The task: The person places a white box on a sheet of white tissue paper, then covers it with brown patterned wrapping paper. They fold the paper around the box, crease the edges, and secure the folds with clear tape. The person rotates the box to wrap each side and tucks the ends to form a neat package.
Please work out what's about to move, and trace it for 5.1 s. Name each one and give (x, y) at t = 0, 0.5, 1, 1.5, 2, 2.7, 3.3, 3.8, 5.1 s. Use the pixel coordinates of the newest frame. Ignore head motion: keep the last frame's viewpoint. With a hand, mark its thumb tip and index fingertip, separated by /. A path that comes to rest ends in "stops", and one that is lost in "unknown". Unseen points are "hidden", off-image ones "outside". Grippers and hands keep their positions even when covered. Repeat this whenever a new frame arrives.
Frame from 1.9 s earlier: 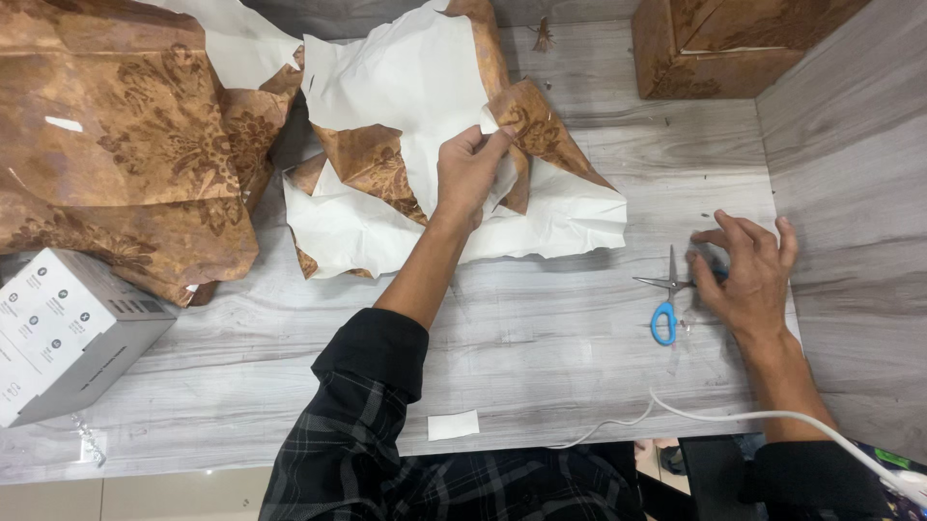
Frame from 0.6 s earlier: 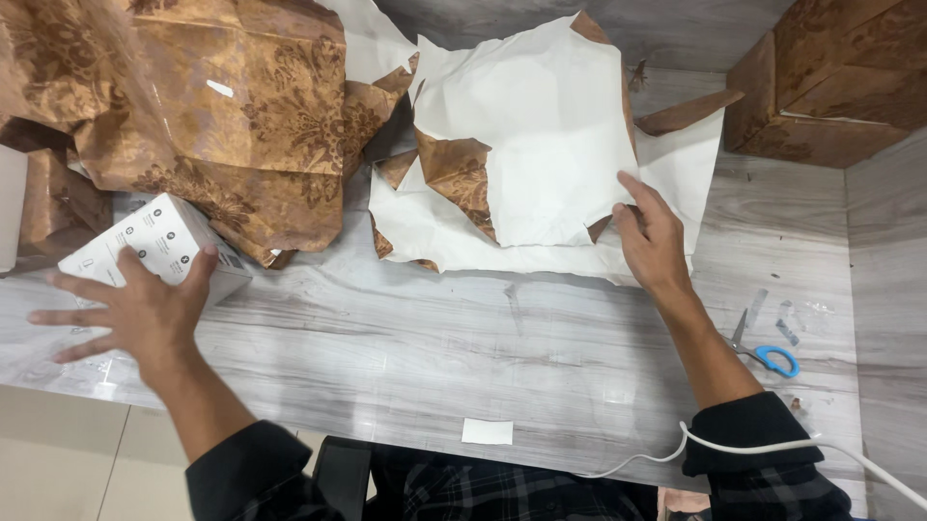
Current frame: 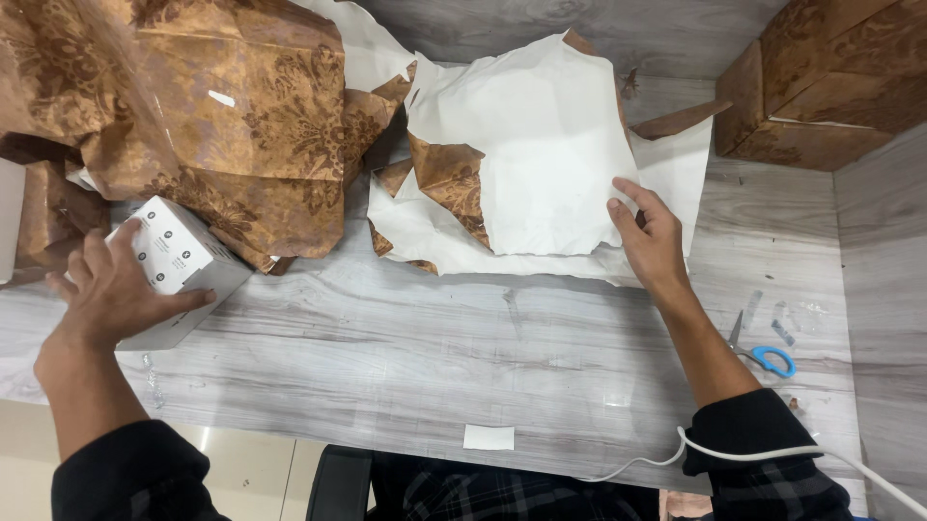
white cardboard box: (171, 272) (298, 249) (512, 110) (541, 178) (628, 203) (636, 203) (636, 201) (656, 209) (577, 213)
narrow brown wrapping paper sheet with white back: (543, 260) (543, 260) (543, 260) (543, 260) (543, 260) (543, 260) (543, 260) (532, 229) (561, 276)
wide brown wrapping paper sheet with white back: (521, 148) (512, 148) (428, 201) (437, 170) (445, 177) (152, 61) (130, 79) (162, 106) (162, 106)
left hand: (208, 301)/(126, 232) (229, 237)/(257, 204) (455, 115)/(502, 94) (528, 184)/(487, 111) (586, 275)/(543, 166) (86, 130)/(44, 101) (182, 125)/(114, 79) (484, 215)/(486, 168) (540, 273)/(571, 238)
right hand: (609, 203)/(614, 183) (587, 212)/(586, 177) (505, 286)/(476, 272) (613, 225)/(587, 201) (699, 209)/(679, 192) (711, 213)/(684, 194) (707, 213)/(682, 197) (744, 209)/(707, 189) (671, 209)/(632, 216)

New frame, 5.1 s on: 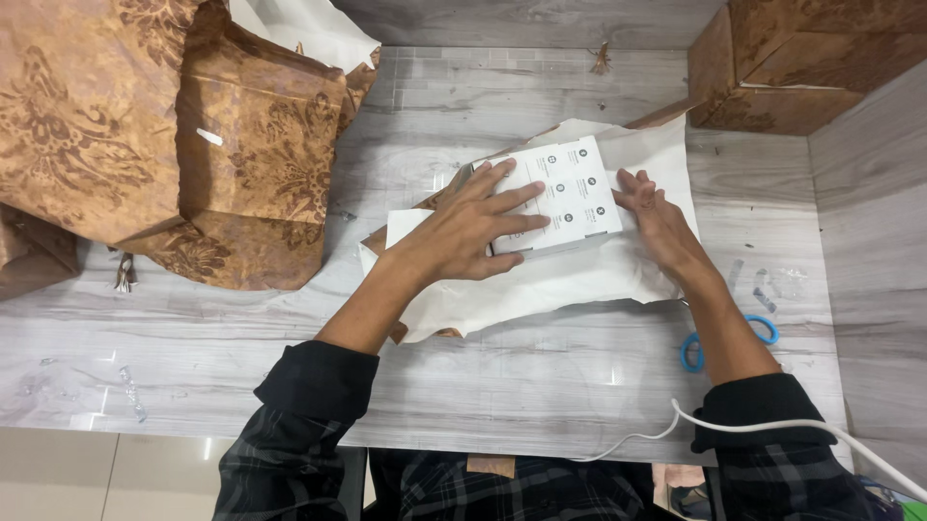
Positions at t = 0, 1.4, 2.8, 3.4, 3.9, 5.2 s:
narrow brown wrapping paper sheet with white back: (543, 268) (543, 268) (544, 251) (536, 251) stops
left hand: (517, 263)/(545, 226) (502, 256)/(495, 191) (513, 244)/(544, 215) (497, 243)/(525, 223) (494, 165)/(509, 139) (512, 254)/(533, 206)
right hand: (644, 188)/(607, 196) (609, 184)/(603, 159) (567, 261)/(567, 240) (545, 273)/(545, 215) (538, 256)/(535, 208) (535, 251)/(538, 203)

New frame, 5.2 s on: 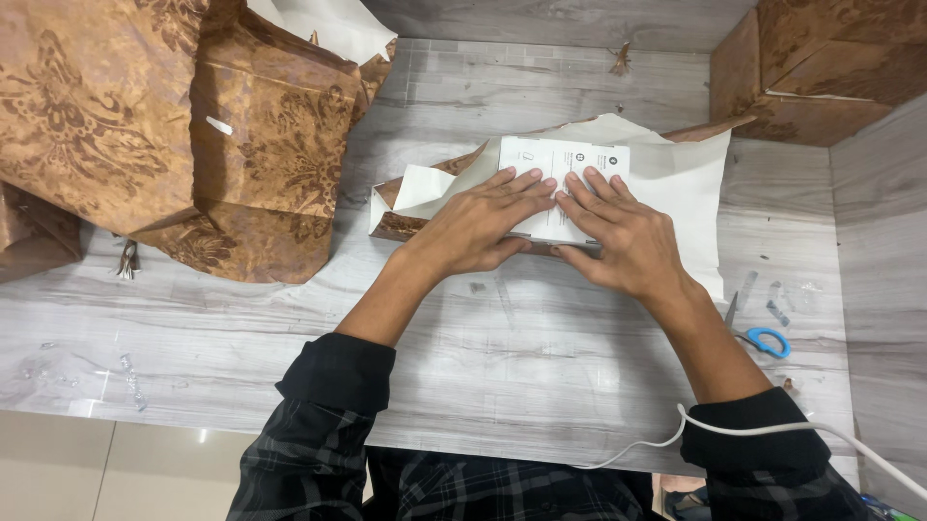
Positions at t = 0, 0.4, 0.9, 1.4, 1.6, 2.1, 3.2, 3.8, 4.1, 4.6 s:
white cardboard box: (563, 191) (561, 190) (561, 192) (561, 192) (562, 189) (562, 182) (552, 161) (547, 200) (542, 213) (557, 196)
narrow brown wrapping paper sheet with white back: (547, 247) (546, 246) (545, 246) (544, 249) (539, 246) (540, 237) (538, 186) (536, 178) (541, 170) (562, 157)
left hand: (529, 250)/(553, 201) (525, 248)/(548, 206) (521, 245)/(550, 206) (508, 242)/(550, 205) (516, 246)/(549, 206) (508, 233)/(553, 194) (531, 207)/(513, 173) (526, 174)/(567, 134) (527, 202)/(565, 144) (519, 214)/(575, 154)
right hand: (553, 248)/(558, 198) (566, 255)/(566, 242) (547, 254)/(534, 252) (532, 263)/(529, 254) (544, 265)/(554, 200) (555, 248)/(555, 181) (567, 203)/(579, 178) (558, 207)/(545, 203) (606, 182)/(609, 184) (597, 197)/(605, 145)

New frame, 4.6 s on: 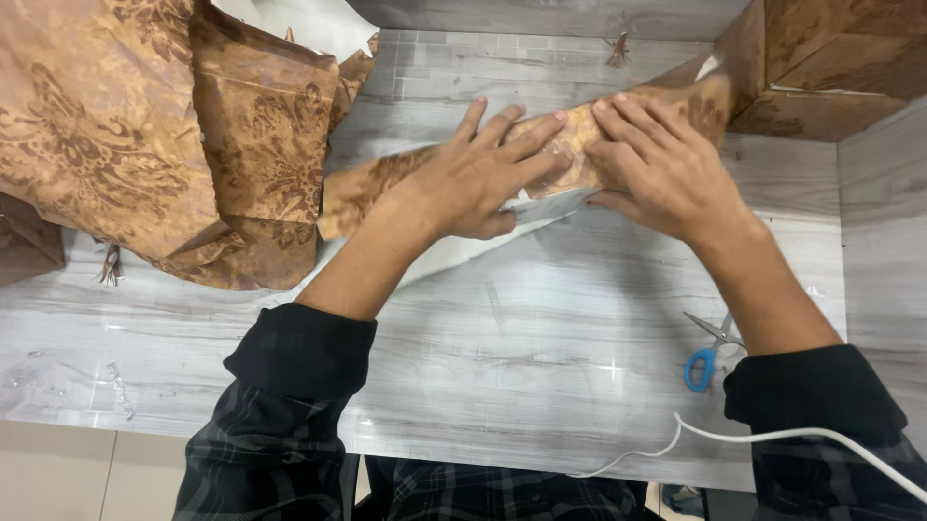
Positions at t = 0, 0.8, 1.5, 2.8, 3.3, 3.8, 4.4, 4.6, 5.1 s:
white cardboard box: (553, 198) (550, 175) (535, 145) (554, 102) (551, 119) (541, 124) (546, 120) (543, 121) (555, 121)
narrow brown wrapping paper sheet with white back: (558, 159) (549, 129) (540, 76) (469, 77) (541, 66) (542, 70) (550, 64) (545, 70) (556, 72)
left hand: (515, 217)/(571, 156) (531, 201)/(534, 96) (509, 201)/(459, 95) (515, 166)/(477, 76) (504, 175)/(470, 83) (512, 178)/(462, 70) (504, 168)/(481, 84) (488, 183)/(457, 121) (527, 152)/(525, 73)
right hand: (594, 200)/(601, 147) (598, 172)/(602, 135) (631, 84)/(628, 74) (653, 33)/(629, 37) (616, 93)/(609, 62) (580, 148)/(582, 79) (586, 144)/(587, 78) (582, 144)/(585, 84) (573, 140)/(585, 85)

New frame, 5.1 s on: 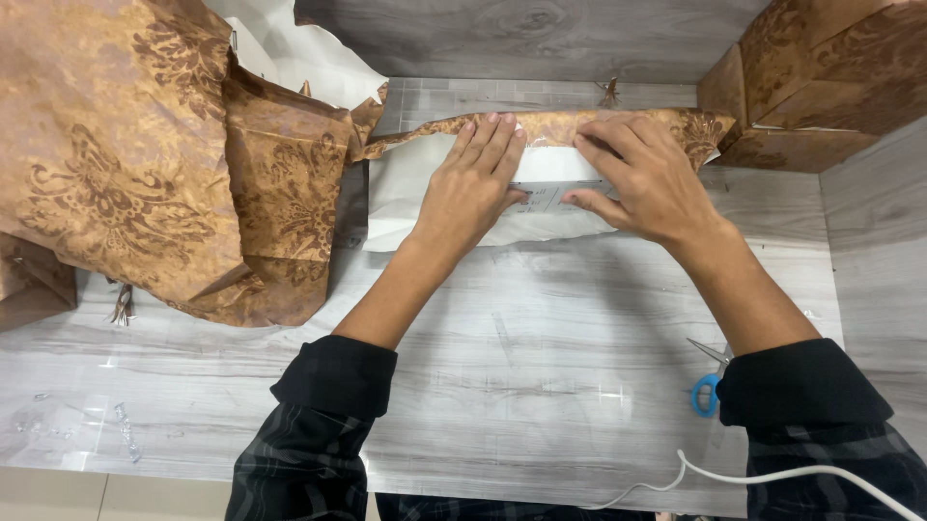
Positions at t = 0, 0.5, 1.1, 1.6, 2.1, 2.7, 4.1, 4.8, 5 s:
left hand: (525, 199)/(521, 130) (525, 194)/(511, 116) (524, 196)/(521, 136) (526, 196)/(521, 133) (528, 197)/(522, 135) (534, 191)/(520, 136) (528, 129)/(533, 130) stops
right hand: (569, 190)/(578, 141) (538, 155)/(542, 141) (545, 125)/(553, 124) (549, 127)/(548, 120) (568, 123)/(552, 128) (587, 118)/(564, 120) (584, 120)/(561, 105) stops

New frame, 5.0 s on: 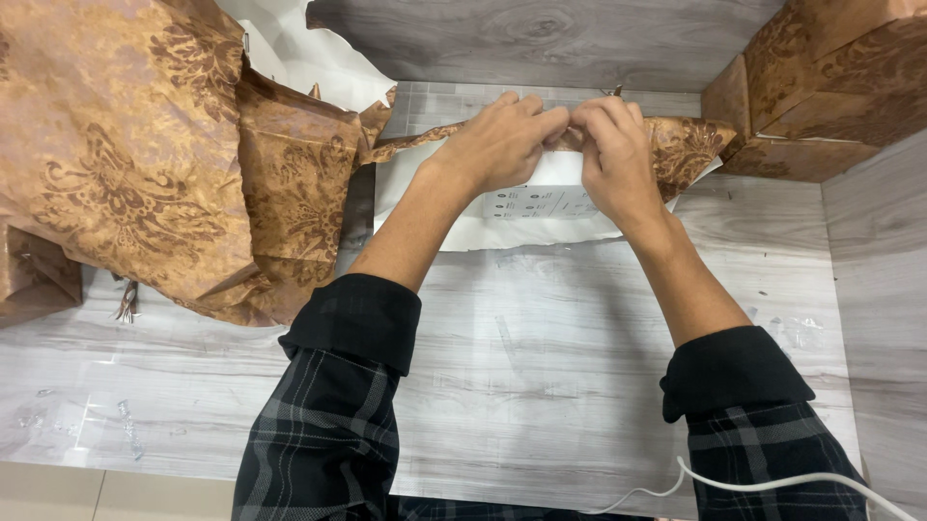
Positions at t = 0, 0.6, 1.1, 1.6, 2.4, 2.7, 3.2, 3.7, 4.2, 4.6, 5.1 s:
left hand: (535, 138)/(548, 138) (543, 134)/(557, 125) (537, 135)/(555, 129) (539, 135)/(553, 126) (543, 145)/(540, 158) (537, 266)/(532, 268) (549, 290)/(552, 280) (597, 313)/(613, 306) (668, 349)/(675, 347) (672, 343)/(676, 343) (695, 345)/(686, 327)
right hand: (589, 129)/(570, 121) (589, 129)/(568, 108) (590, 131)/(570, 114) (593, 132)/(571, 115) (586, 130)/(564, 121) (584, 133)/(563, 128) (586, 135)/(564, 131) (594, 142)/(564, 138) (601, 149)/(570, 129) (617, 165)/(577, 138) (611, 165)/(573, 139)

